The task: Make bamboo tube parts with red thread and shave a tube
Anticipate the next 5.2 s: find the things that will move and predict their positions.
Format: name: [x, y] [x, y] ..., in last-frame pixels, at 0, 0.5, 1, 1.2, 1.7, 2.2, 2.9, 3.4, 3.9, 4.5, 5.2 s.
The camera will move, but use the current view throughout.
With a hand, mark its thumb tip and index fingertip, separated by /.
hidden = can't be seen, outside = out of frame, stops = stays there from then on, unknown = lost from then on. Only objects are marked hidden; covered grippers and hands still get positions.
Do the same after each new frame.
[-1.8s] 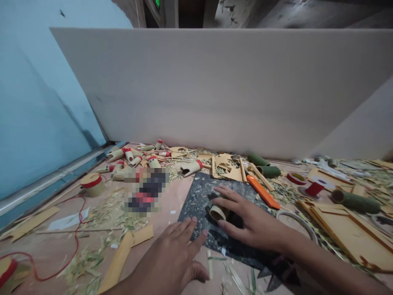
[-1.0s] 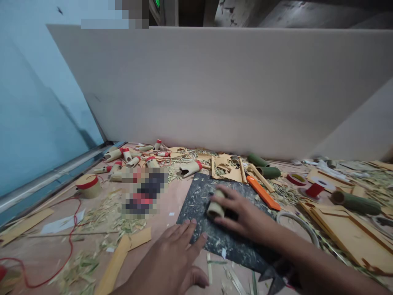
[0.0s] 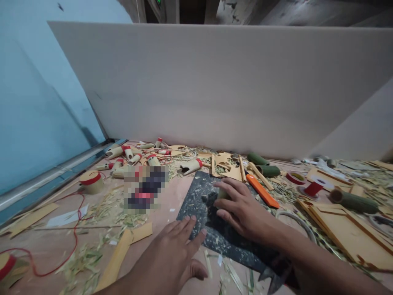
short pale shaved bamboo tube: [223, 197] [229, 190] [218, 208] [226, 196] [219, 204] [229, 191] [215, 219] [219, 207] [224, 200] [214, 217] [224, 202]
right hand: [220, 206]/[216, 199] [223, 199]/[221, 182] [219, 210]/[218, 201] [223, 200]/[222, 200] [219, 212]/[212, 197] [220, 207]/[215, 197] [216, 221]/[209, 200] [218, 213]/[215, 193] [220, 212]/[216, 189] [218, 218]/[213, 194] [219, 211]/[215, 192]

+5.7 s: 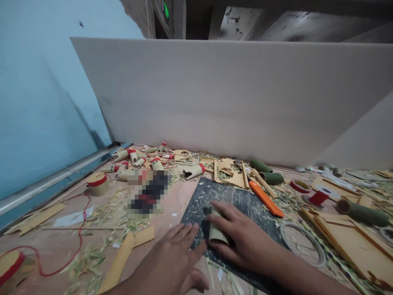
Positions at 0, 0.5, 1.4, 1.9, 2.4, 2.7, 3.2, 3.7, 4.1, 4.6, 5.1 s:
short pale shaved bamboo tube: [218, 227] [223, 207] [215, 223] [223, 211] [229, 201] [228, 202] [223, 211] [218, 228] [226, 208] [218, 224] [234, 198]
left hand: [207, 286]/[207, 244] [196, 279]/[207, 244] [204, 286]/[206, 244] [204, 285]/[207, 243] [203, 283]/[207, 242] [205, 286]/[207, 243] [204, 287]/[206, 244] [203, 287]/[206, 245] [204, 285]/[207, 243] [206, 285]/[207, 243] [204, 281]/[207, 242]
right hand: [219, 229]/[212, 212] [218, 220]/[215, 201] [219, 227]/[214, 199] [220, 221]/[215, 197] [221, 216]/[217, 196] [221, 216]/[217, 194] [218, 226]/[213, 203] [219, 231]/[212, 206] [221, 226]/[214, 205] [220, 229]/[214, 202] [227, 206]/[225, 186]

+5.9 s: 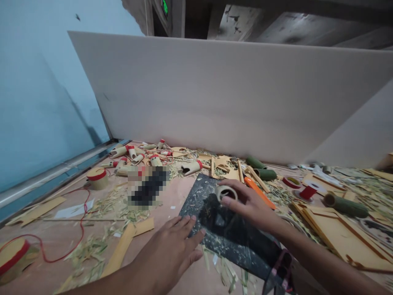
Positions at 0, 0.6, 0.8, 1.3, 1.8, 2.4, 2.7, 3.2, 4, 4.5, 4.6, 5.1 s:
short pale shaved bamboo tube: [227, 196] [217, 219] [222, 203] [225, 201] [222, 210] [222, 200] [217, 200] [223, 212] [216, 215] [224, 212] [221, 212] [213, 214]
left hand: [199, 253]/[204, 235] [199, 255]/[204, 235] [199, 254]/[204, 234] [200, 254]/[204, 233] [199, 257]/[204, 235] [199, 262]/[204, 237] [199, 259]/[204, 235] [200, 262]/[204, 236] stops
right hand: [222, 197]/[216, 188] [215, 215]/[209, 202] [216, 212]/[214, 198] [212, 219]/[212, 197] [218, 227]/[212, 192] [217, 214]/[215, 190] [214, 213]/[210, 192] [215, 226]/[213, 205] [213, 232]/[206, 202] [224, 227]/[214, 194] [222, 227]/[213, 191] [210, 229]/[207, 201]

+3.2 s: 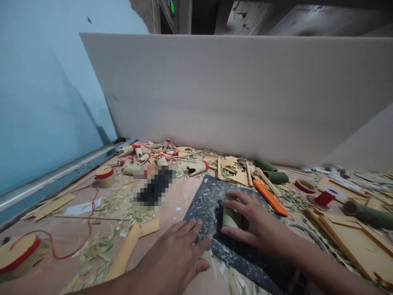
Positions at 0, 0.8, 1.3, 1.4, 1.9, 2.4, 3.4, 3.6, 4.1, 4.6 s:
short pale shaved bamboo tube: [231, 216] [223, 219] [232, 216] [229, 215] [220, 218] [231, 215] [228, 218] [224, 227] [246, 198] [258, 227]
left hand: [206, 267]/[211, 240] [207, 267]/[211, 242] [210, 266]/[212, 241] [209, 267]/[211, 242] [209, 267]/[211, 241] [211, 267]/[212, 242] [206, 267]/[210, 241] [205, 265]/[210, 241] [210, 258]/[211, 240] [206, 235]/[204, 239]
right hand: [223, 231]/[220, 208] [220, 237]/[213, 204] [232, 232]/[221, 196] [230, 232]/[220, 193] [217, 233]/[214, 203] [225, 225]/[222, 206] [220, 225]/[215, 199] [218, 227]/[213, 202] [253, 170]/[232, 193] [251, 182]/[226, 220]

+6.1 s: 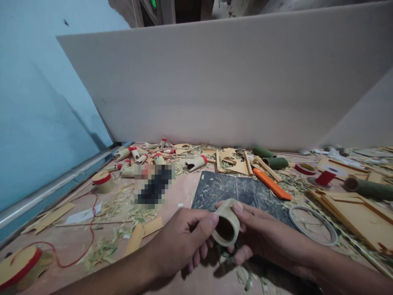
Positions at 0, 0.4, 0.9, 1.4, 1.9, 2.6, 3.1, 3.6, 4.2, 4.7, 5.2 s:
short pale shaved bamboo tube: [226, 223] [242, 210] [234, 203] [233, 191] [226, 203] [227, 199] [225, 201] [226, 199] [243, 178] [234, 188] [237, 199]
left hand: [219, 215]/[215, 247] [212, 210]/[212, 217] [214, 243]/[226, 232] [222, 260]/[225, 232] [222, 262]/[227, 232] [219, 258]/[225, 234] [218, 258]/[226, 237] [213, 265]/[224, 240] [213, 262]/[225, 241] [217, 262]/[227, 240] [226, 229]/[222, 191]
right hand: [230, 207]/[217, 211] [234, 219]/[231, 197] [228, 218]/[235, 207] [226, 205]/[229, 199] [225, 202]/[228, 195] [226, 198]/[230, 191] [226, 199]/[230, 193] [227, 198]/[230, 191] [228, 195]/[231, 189] [229, 198]/[233, 190] [234, 180]/[240, 206]

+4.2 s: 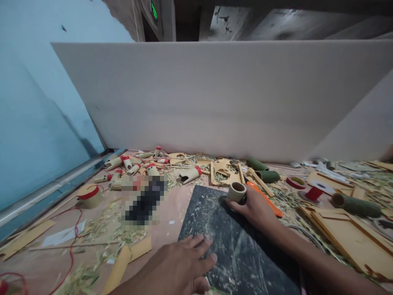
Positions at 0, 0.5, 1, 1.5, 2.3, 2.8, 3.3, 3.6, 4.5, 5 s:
short pale shaved bamboo tube: [236, 193] [227, 204] [229, 220] [219, 258] [214, 232] [217, 237] [222, 216] [224, 218] [231, 203] [220, 221]
left hand: [203, 291]/[216, 264] [207, 291]/[219, 264] [217, 257]/[214, 212] [220, 268]/[218, 216] [212, 240]/[215, 209] [212, 257]/[213, 211] [206, 269]/[202, 213] [206, 269]/[203, 219] [205, 269]/[202, 220] [204, 270]/[200, 220]
right hand: [221, 211]/[225, 205] [222, 215]/[227, 206] [227, 200]/[232, 228] [213, 227]/[217, 263] [220, 233]/[209, 215] [223, 214]/[208, 225] [221, 227]/[222, 213] [217, 229]/[222, 220] [222, 224]/[223, 220] [219, 233]/[220, 224]

